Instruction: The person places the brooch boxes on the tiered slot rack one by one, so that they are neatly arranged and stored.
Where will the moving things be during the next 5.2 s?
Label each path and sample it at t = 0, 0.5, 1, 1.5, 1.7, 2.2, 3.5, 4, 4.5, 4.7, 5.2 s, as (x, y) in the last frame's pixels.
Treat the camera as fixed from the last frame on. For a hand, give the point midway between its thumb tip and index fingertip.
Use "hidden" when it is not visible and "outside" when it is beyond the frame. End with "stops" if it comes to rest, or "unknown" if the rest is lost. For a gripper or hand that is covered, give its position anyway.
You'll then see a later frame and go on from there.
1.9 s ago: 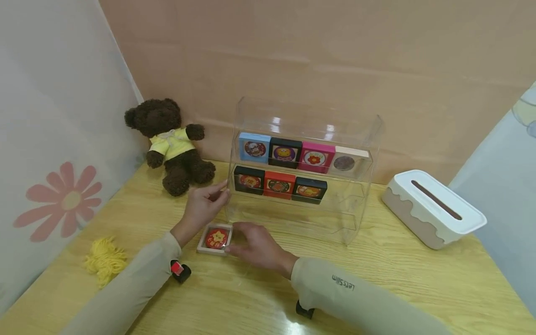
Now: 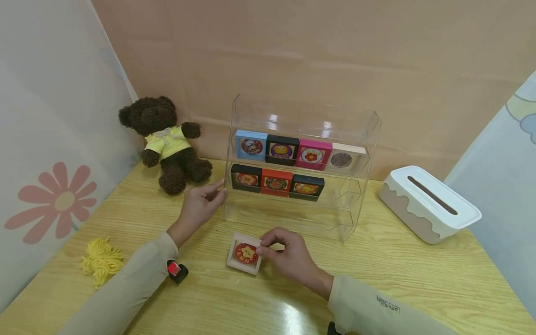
pale pink box with red star brooch: (245, 254) (258, 253) (280, 242) (307, 227) (313, 222) (329, 209) (350, 183) (352, 177) (350, 178) (346, 181) (342, 188)
right hand: (262, 252) (277, 250) (300, 239) (327, 223) (335, 218) (353, 204) (376, 179) (379, 173) (376, 173) (372, 177) (365, 184)

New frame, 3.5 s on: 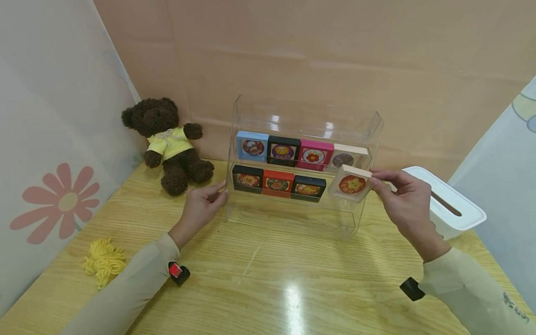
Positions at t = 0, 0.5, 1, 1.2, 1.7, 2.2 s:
pale pink box with red star brooch: (352, 184) (354, 178) (351, 179) (348, 182) (344, 189) (340, 192)
right hand: (379, 180) (381, 174) (378, 174) (374, 178) (367, 185) (361, 192)

